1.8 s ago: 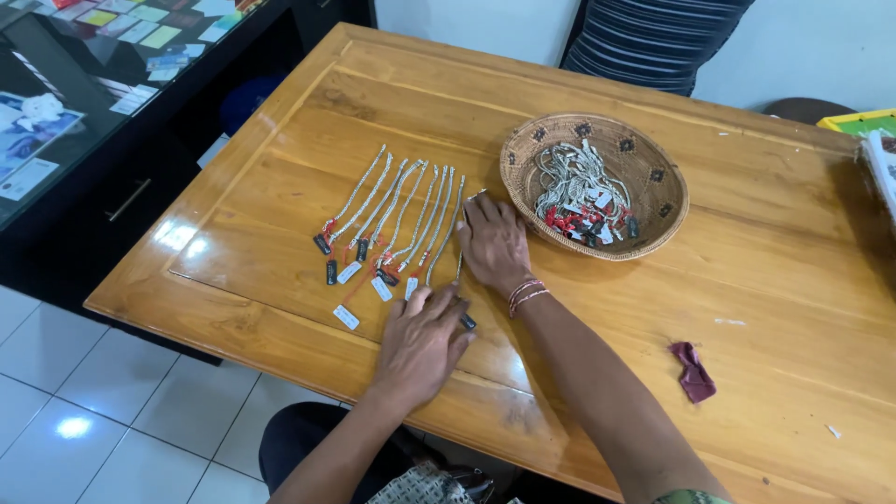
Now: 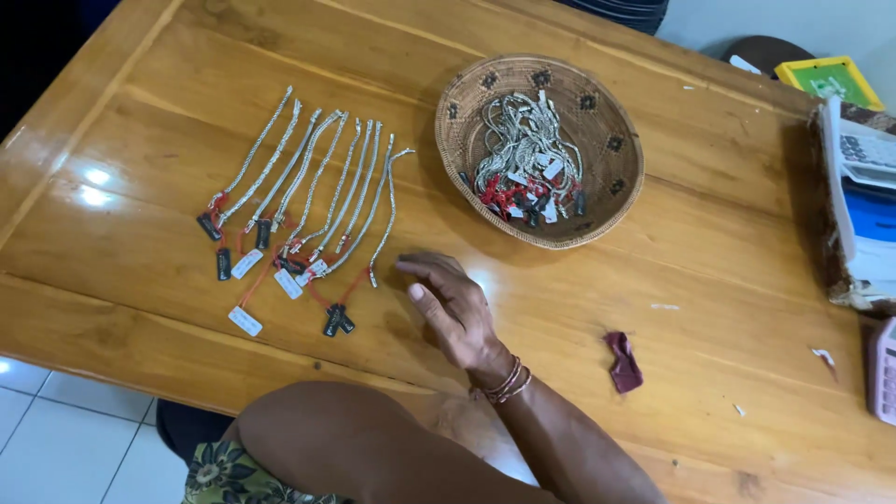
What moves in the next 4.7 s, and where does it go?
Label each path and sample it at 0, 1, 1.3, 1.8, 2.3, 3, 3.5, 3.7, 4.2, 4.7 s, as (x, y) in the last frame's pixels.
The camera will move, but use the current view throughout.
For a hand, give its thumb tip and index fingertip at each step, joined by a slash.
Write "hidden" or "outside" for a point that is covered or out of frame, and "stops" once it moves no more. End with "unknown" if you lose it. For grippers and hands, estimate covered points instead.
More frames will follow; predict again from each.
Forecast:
silver chain bracelet with tag: hidden hidden hidden (630, 108) (619, 313) (499, 350) (513, 351) (510, 352) (522, 350) (497, 354)
small maroon polishing cloth: (623, 361) (623, 361) (602, 320) (614, 303) (676, 338) (583, 324) (592, 331) (540, 364) (454, 357) (504, 342)
right hand: (416, 288)/(398, 267) (612, 306)/(606, 293) (610, 304)/(604, 292) (631, 296)/(628, 286) (658, 340)/(661, 282) (573, 326)/(578, 325) (600, 351)/(598, 313) (547, 367)/(548, 356) (463, 370)/(459, 363) (510, 355)/(510, 350)

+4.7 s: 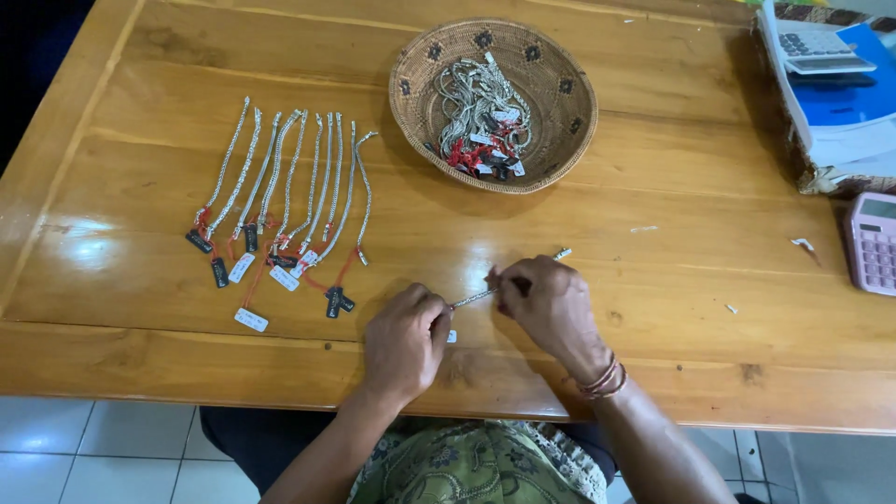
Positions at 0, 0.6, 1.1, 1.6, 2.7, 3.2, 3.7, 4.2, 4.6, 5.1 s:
silver chain bracelet with tag: (490, 293) (489, 292) (503, 290) (502, 292) (512, 280) (520, 283) (498, 293) (505, 290) (498, 293) (527, 283)
small maroon polishing cloth: (498, 286) (493, 287) (545, 274) (548, 279) (459, 309) (454, 312) (510, 286) (553, 276) (511, 292) (475, 304)
right hand: (504, 292)/(502, 287) (499, 285)/(494, 280) (552, 272)/(543, 264) (559, 281)/(543, 272) (467, 300)/(460, 310) (473, 299)/(469, 313) (517, 286)/(507, 287) (545, 275)/(537, 277) (514, 290)/(515, 304) (480, 296)/(481, 311)

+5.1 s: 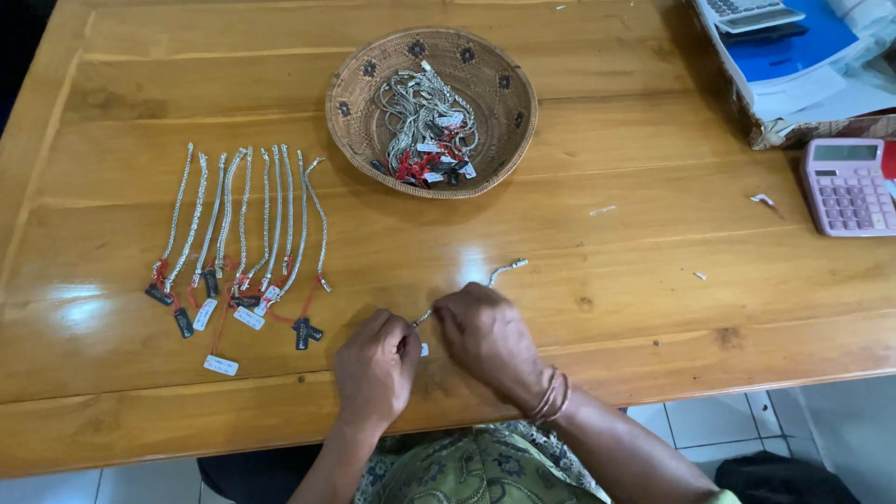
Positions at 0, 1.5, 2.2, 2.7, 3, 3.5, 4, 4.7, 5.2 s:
silver chain bracelet with tag: (490, 283) (476, 287) (469, 295) (468, 287) (468, 287) (472, 291) (463, 293) (475, 286) (491, 275)
small maroon polishing cloth: (441, 312) (539, 256) (524, 271) (526, 250) (527, 260) (532, 268) (496, 272) (422, 320) (428, 305)
left hand: (413, 329)/(405, 346) (415, 328)/(408, 336) (406, 327)/(406, 328) (402, 316)/(397, 315) (408, 325)/(413, 320) (404, 325)/(409, 322) (407, 323)/(408, 322) (402, 326)/(405, 336) (405, 325)/(403, 337)
right hand: (444, 304)/(448, 318) (540, 254)/(527, 253) (525, 273)/(526, 267) (527, 248)/(519, 243) (529, 256)/(520, 254) (533, 262)/(533, 259) (488, 276)/(481, 264) (423, 320)/(416, 316) (439, 302)/(433, 297)

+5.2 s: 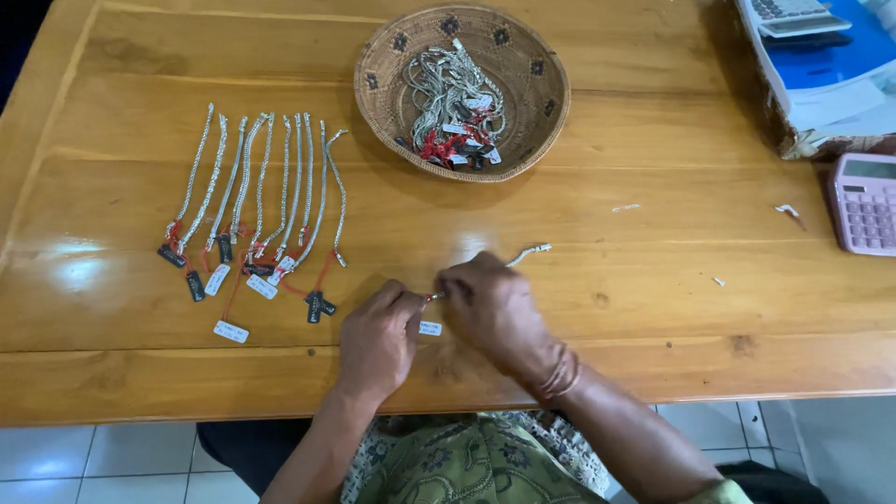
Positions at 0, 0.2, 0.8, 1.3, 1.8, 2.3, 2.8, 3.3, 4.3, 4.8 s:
silver chain bracelet with tag: (511, 262) (459, 285) (475, 277) (500, 270) (497, 274) (514, 266) (482, 280) (484, 278) (484, 276) (532, 262)
small maroon polishing cloth: (444, 287) hidden hidden hidden hidden hidden (509, 268) (537, 262) (589, 240) (614, 229)
left hand: (420, 305)/(417, 317) (419, 307)/(418, 316) (420, 306)/(420, 315) (422, 308)/(418, 316) (422, 306)/(421, 315) (424, 306)/(420, 316) (422, 308)/(422, 314) (421, 308)/(421, 316) (421, 308)/(424, 313) (531, 272)/(528, 258)
right hand: (455, 285)/(449, 279) (468, 287)/(463, 284) (489, 281)/(482, 274) (448, 299)/(444, 296) (440, 305)/(433, 301) (460, 287)/(453, 281) (510, 271)/(504, 265) (530, 268)/(526, 261) (501, 278)/(497, 272) (618, 222)/(609, 214)

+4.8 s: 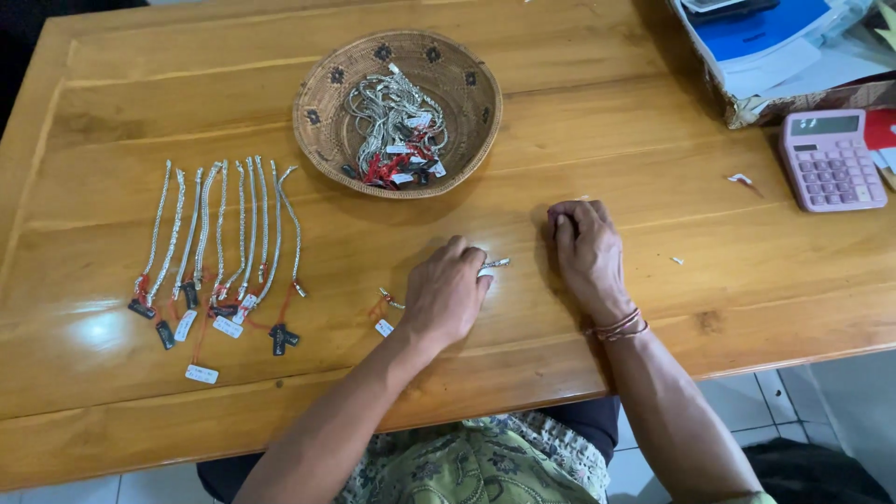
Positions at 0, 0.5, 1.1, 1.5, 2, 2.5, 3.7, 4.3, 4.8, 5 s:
silver chain bracelet with tag: (483, 267) (453, 247) (410, 229) (389, 217) (404, 151) hidden (386, 167) (376, 179) (366, 176) (365, 172)
small maroon polishing cloth: (560, 223) (555, 218) (430, 212) (390, 195) (417, 141) (432, 134) (408, 151) (391, 176) (369, 172) (373, 161)
left hand: (483, 277)/(479, 263) (472, 235)/(467, 215) (431, 215)/(422, 195) (396, 215)/(407, 221) (395, 136)/(414, 154) (412, 126)/(420, 150) (382, 170)/(399, 180) (376, 183)/(385, 194) (372, 186)/(381, 194) (370, 181)/(384, 186)
right hand: (563, 215)/(553, 209) (551, 221)/(546, 200) (428, 213)/(422, 195) (392, 177)/(394, 200) (417, 132)/(408, 131) (433, 102)/(425, 125) (405, 124)/(397, 149) (385, 161)/(378, 158) (371, 167)/(358, 159) (377, 151)/(366, 146)

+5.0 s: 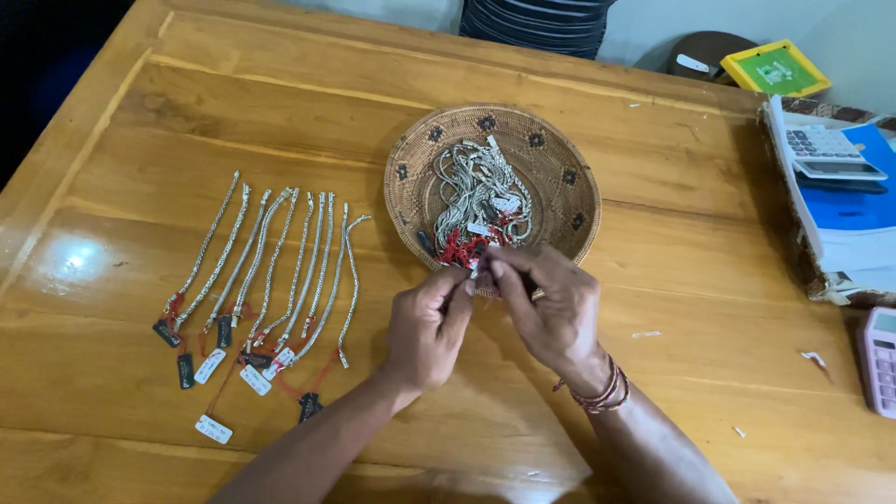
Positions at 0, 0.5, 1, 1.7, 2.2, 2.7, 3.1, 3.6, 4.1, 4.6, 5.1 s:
silver chain bracelet with tag: (472, 277) (467, 275) (466, 278) (480, 292) (475, 284) (445, 273) (465, 313) hidden hidden hidden hidden
left hand: (472, 285)/(483, 293) (459, 278)/(476, 302) (459, 278)/(472, 307) (476, 292)/(492, 320) (467, 288)/(484, 314) (475, 271)/(473, 286) (464, 281)/(473, 309) (466, 287)/(486, 313) (482, 299)/(481, 322) (482, 311)/(478, 324) (476, 296)/(480, 323)
right hand: (495, 265)/(485, 255) (483, 278)/(470, 256) (485, 273)/(480, 262) (485, 266)/(477, 280) (513, 240)/(494, 276) (490, 268)/(487, 275) (486, 270)/(488, 269) (476, 275)/(474, 286) (479, 276)/(490, 291) (488, 272)/(496, 299) (477, 271)/(474, 290)

